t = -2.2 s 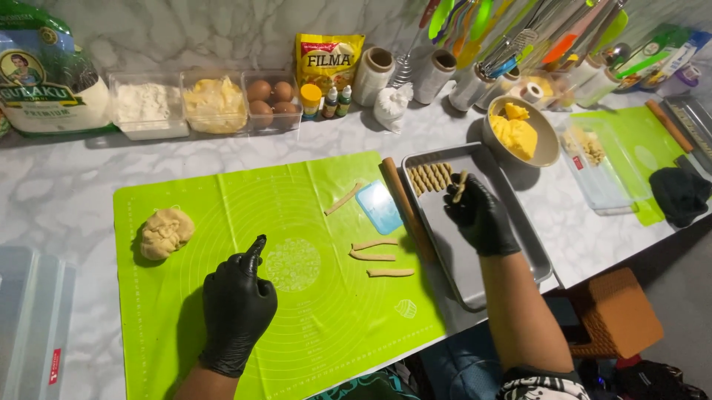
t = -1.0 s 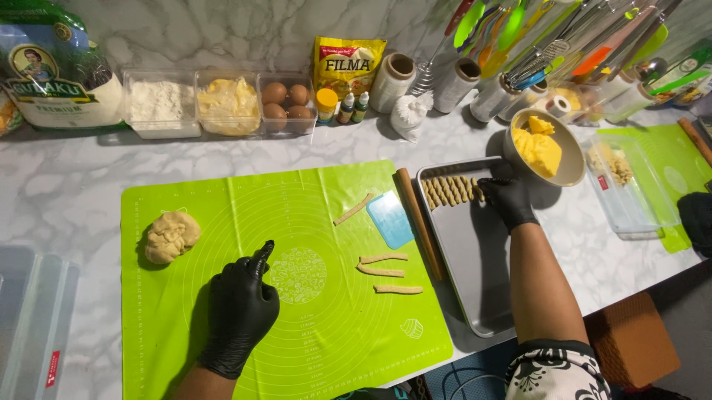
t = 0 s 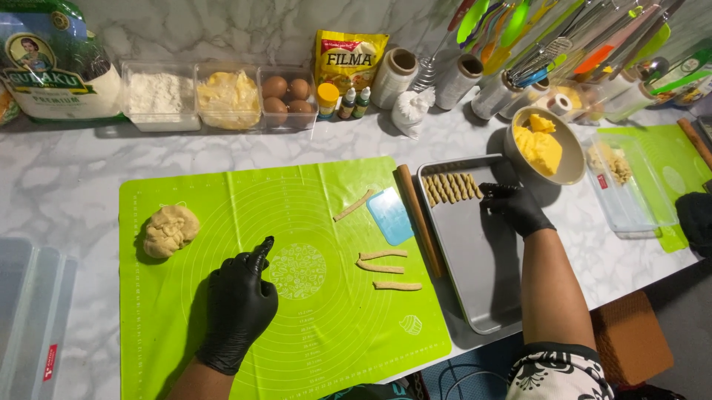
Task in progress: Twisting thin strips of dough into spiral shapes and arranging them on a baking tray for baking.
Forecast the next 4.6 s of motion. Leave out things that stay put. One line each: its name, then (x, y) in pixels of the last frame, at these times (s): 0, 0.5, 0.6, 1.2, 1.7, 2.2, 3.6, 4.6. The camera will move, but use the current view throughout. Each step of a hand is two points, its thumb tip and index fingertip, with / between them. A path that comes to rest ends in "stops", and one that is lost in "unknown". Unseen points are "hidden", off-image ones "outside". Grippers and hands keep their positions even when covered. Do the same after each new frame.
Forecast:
thin dough strip: (353, 206) (353, 206) (353, 206) (353, 206) (353, 206) (353, 206) (304, 266) (293, 258)
left hand: (259, 285)/(272, 240) (259, 287)/(270, 239) (266, 288)/(274, 242) (356, 336)/(373, 309) (364, 348)/(375, 340) (311, 308)/(327, 272) (289, 264)/(285, 249) (266, 274)/(262, 257)
right hand: (482, 204)/(481, 187) (481, 207)/(482, 187) (500, 195)/(499, 180) (421, 238)/(371, 211) (411, 239)/(370, 216) (370, 202)/(364, 187) (296, 281)/(286, 262) (321, 265)/(315, 251)

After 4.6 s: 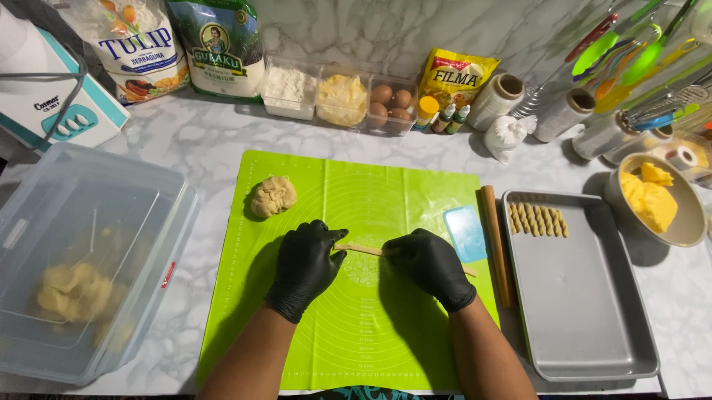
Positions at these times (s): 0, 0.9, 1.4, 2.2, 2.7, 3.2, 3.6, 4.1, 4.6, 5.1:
thin dough strip: (362, 249) (360, 249) (353, 249) (340, 245) (345, 249) (351, 249) (361, 250) (364, 249) (359, 249) (354, 247)
left hand: (341, 252)/(341, 237) (363, 255)/(360, 245) (342, 251)/(341, 248) (336, 247)/(327, 253) (337, 248)/(329, 256) (334, 248)/(333, 248) stops
right hand: (389, 259)/(386, 245) (367, 257)/(368, 248) (362, 253)/(360, 249) (340, 251)/(338, 249) (352, 252)/(350, 252) (368, 252)/(364, 250) (380, 256)/(374, 250) (390, 255)/(384, 249) (380, 252)/(374, 248) (370, 253)/(369, 249)

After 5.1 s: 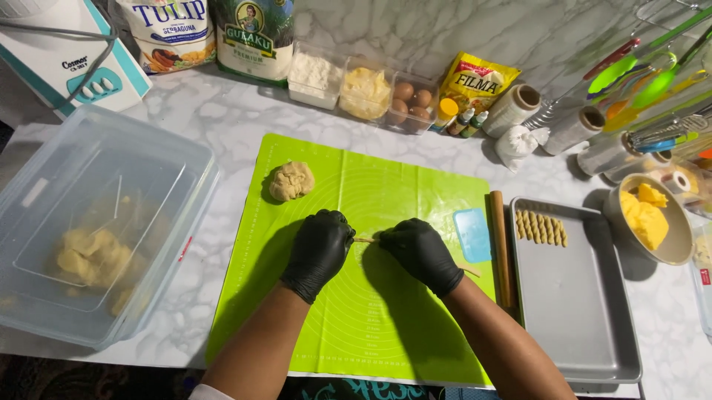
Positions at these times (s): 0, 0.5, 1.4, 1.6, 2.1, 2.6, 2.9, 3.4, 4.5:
thin dough strip: (365, 239) (356, 236) (369, 240) (375, 242) (376, 241) (380, 249) (384, 250) hidden hidden
left hand: (347, 238)/(346, 239) (348, 235)/(340, 242) (343, 233)/(347, 225) (343, 235)/(344, 229) (350, 233)/(346, 234) (352, 241)/(352, 237) (359, 261)/(368, 230) (382, 272)/(385, 228) (378, 272)/(382, 230)
right hand: (380, 245)/(379, 242) (362, 243)/(360, 238) (404, 227)/(400, 216) (404, 254)/(403, 240) (404, 247)/(404, 243) (413, 257)/(411, 255) (404, 274)/(405, 247) (385, 278)/(390, 238) (385, 270)/(392, 231)

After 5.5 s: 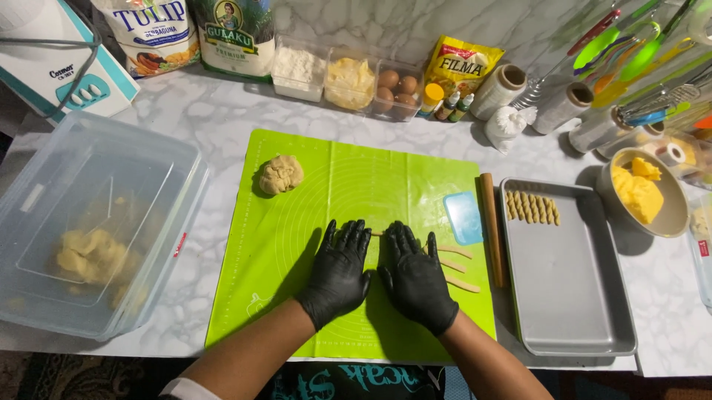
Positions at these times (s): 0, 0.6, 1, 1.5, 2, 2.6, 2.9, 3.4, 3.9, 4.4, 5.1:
thin dough strip: (376, 233) (365, 233) (368, 230) (372, 231) (373, 229) (370, 234) (369, 237) (373, 233) (378, 234) (366, 234) (367, 244)
left hand: (371, 274)/(368, 231) (363, 276)/(361, 231) (350, 263)/(352, 217) (332, 240)/(334, 200) (339, 228)/(339, 226) (364, 268)/(367, 231) (365, 269)/(362, 229) (368, 262)/(365, 221) (351, 256)/(355, 211) (327, 234)/(331, 227) (323, 246)/(340, 209)
right hand: (380, 270)/(388, 233) (369, 278)/(370, 237) (381, 276)/(383, 233) (417, 238)/(420, 209) (400, 229)/(401, 227) (373, 273)/(372, 236) (374, 273)/(376, 233) (373, 264)/(383, 221) (404, 242)/(411, 203) (397, 236)/(400, 236) (397, 288)/(399, 262)

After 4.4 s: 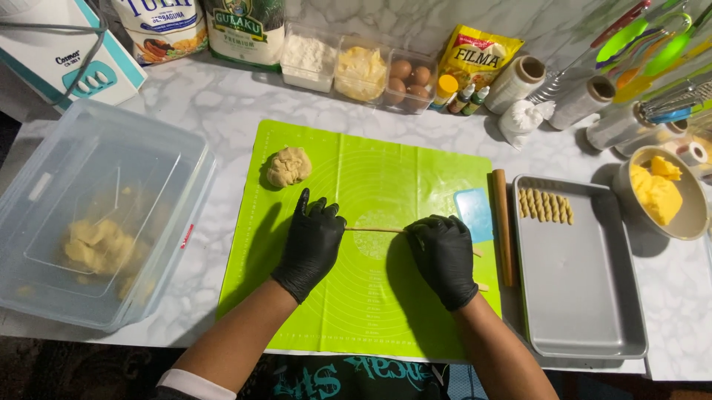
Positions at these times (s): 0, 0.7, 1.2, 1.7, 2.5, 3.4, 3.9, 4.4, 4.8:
left hand: (335, 229)/(339, 222) (331, 240)/(348, 203) (331, 270)/(344, 223) (335, 271)/(346, 225) (334, 272)/(344, 234) (335, 231)/(338, 222) (333, 251)/(344, 220) (330, 264)/(341, 226) (332, 260)/(345, 223)
right hand: (406, 232)/(409, 232) (405, 285)/(407, 259) (404, 277)/(408, 247) (403, 275)/(405, 245) (406, 267)/(405, 238) (407, 254)/(410, 249) (399, 283)/(403, 252) (402, 279)/(404, 249) (410, 264)/(409, 236)

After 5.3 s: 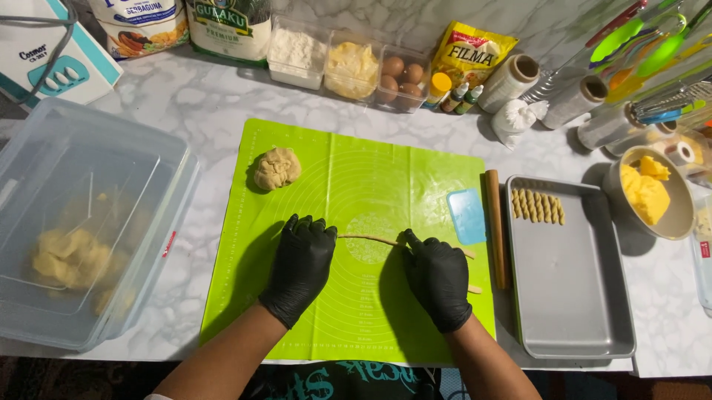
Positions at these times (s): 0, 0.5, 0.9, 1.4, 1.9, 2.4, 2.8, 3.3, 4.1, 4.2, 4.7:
thin dough strip: (369, 238) (368, 237) (374, 235) (375, 233) (390, 240) (382, 232) (382, 236) (377, 232) stops
left hand: (320, 240)/(325, 230) (333, 238)/(332, 235) (362, 232)/(365, 229) (374, 239)/(386, 214) (394, 235)/(400, 229) (383, 228)/(381, 221) (379, 226)/(377, 222) (370, 232)/(367, 229) (359, 233)/(353, 233) (359, 231)/(352, 231) (350, 228)/(350, 225)
right hand: (408, 251)/(407, 231) (399, 242)/(402, 239) (385, 240)/(383, 232) (378, 238)/(380, 230) (389, 230)/(378, 238) (391, 232)/(384, 231) (386, 243)/(388, 234) (385, 243)/(386, 230) (381, 238)/(383, 234) (382, 236)/(384, 233) (388, 238)/(390, 234)

